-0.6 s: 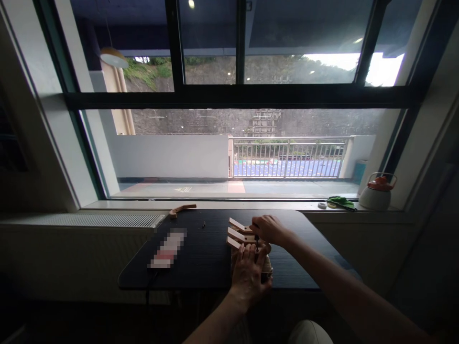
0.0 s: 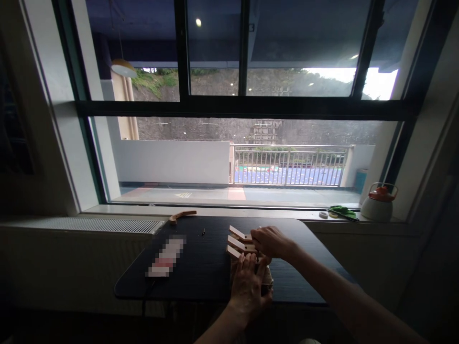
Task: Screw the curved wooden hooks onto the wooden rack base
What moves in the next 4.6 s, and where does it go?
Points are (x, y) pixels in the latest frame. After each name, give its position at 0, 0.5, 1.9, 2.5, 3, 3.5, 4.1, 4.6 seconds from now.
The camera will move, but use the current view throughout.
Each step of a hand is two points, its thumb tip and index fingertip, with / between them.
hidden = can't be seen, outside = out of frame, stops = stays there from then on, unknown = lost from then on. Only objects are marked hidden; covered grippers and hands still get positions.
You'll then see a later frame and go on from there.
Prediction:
right hand: (254, 238)/(256, 240) (260, 241)/(260, 240) (259, 237)/(263, 238) (256, 236)/(259, 238) (261, 230)/(264, 235) (257, 241)/(259, 242) (261, 243)/(261, 243) (261, 239)/(262, 239)

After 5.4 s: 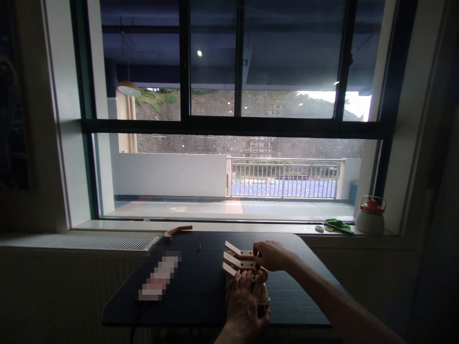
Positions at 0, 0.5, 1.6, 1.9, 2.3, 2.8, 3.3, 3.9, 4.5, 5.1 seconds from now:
right hand: (258, 258)/(257, 258) (257, 250)/(259, 252) (253, 258)/(252, 256) (253, 252)/(256, 252) (255, 255)/(255, 255) (258, 254)/(257, 255) (258, 251)/(260, 253) (256, 248)/(259, 252) stops

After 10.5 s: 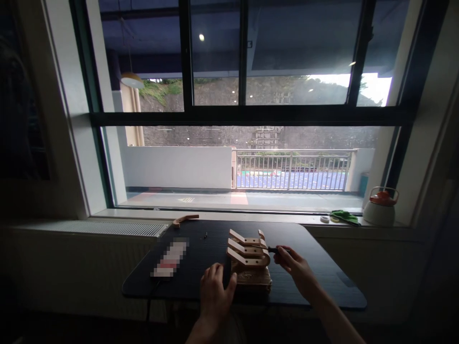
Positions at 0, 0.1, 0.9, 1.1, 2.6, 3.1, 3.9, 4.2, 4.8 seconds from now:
wooden rack with curved hooks: (250, 260) (251, 260) (236, 236) (246, 241) (248, 249) stops
black-handled screwdriver: (272, 249) (268, 253) (262, 260) (261, 268) (253, 269) (253, 272) (251, 269) (253, 270) (255, 266)
left hand: (235, 277)/(230, 270) (238, 272)/(232, 273) (230, 246)/(229, 244) (233, 252)/(232, 247) (235, 249)/(233, 242) (235, 248)/(232, 242) (238, 254)/(234, 243) (238, 255)/(236, 245) (238, 258)/(236, 244)
right hand: (280, 247)/(275, 248) (278, 253)/(273, 253) (271, 264)/(264, 259) (266, 271)/(261, 265) (259, 278)/(254, 268) (259, 280)/(252, 269) (257, 275)/(250, 269) (256, 271)/(255, 268) (259, 268)/(254, 268)

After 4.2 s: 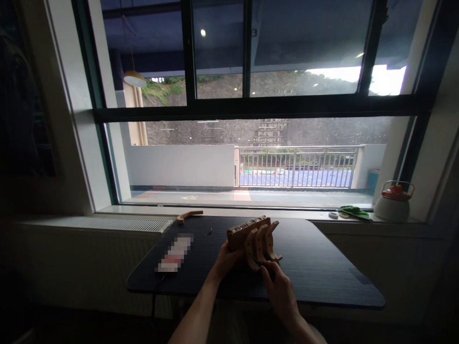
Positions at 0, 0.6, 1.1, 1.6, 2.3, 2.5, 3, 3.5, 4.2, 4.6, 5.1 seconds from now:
wooden rack with curved hooks: (254, 243) (255, 242) (254, 243) (247, 234) (249, 239) (250, 239) (251, 240) (252, 239) (254, 242) stops
black-handled screwdriver: (261, 265) (264, 260) (262, 260) (274, 266) (268, 282) (264, 261) (256, 259) (259, 257) (264, 264) stops
left hand: (245, 250)/(242, 240) (245, 253)/(242, 239) (246, 252)/(242, 239) (232, 241)/(233, 237) (232, 242)/(233, 237) (235, 244)/(234, 238) (237, 245)/(235, 239) (246, 252)/(242, 238) (247, 255)/(246, 248) stops
right hand: (265, 266)/(263, 262) (267, 262)/(263, 262) (269, 267)/(262, 267) (276, 267)/(271, 270) (271, 288)/(266, 274) (271, 271)/(263, 260) (260, 262)/(253, 256) (267, 265)/(257, 262) (266, 262)/(261, 262) (272, 269)/(263, 267) (264, 267)/(259, 263)

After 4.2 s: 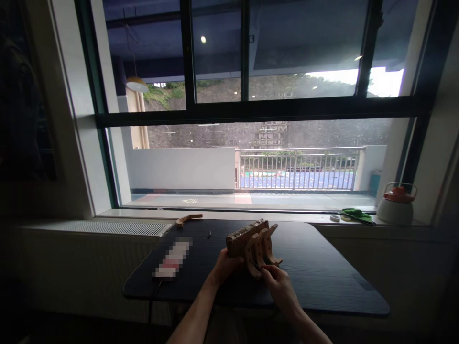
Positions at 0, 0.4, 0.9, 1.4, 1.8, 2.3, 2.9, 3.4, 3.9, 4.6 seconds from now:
right hand: (265, 267)/(260, 267) (270, 275)/(261, 273) (263, 272)/(257, 268) (260, 266)/(256, 264) (269, 276)/(257, 269) (262, 266)/(259, 267) (260, 268)/(258, 270) (263, 275)/(260, 266) (271, 275)/(260, 270) (268, 276)/(262, 273)

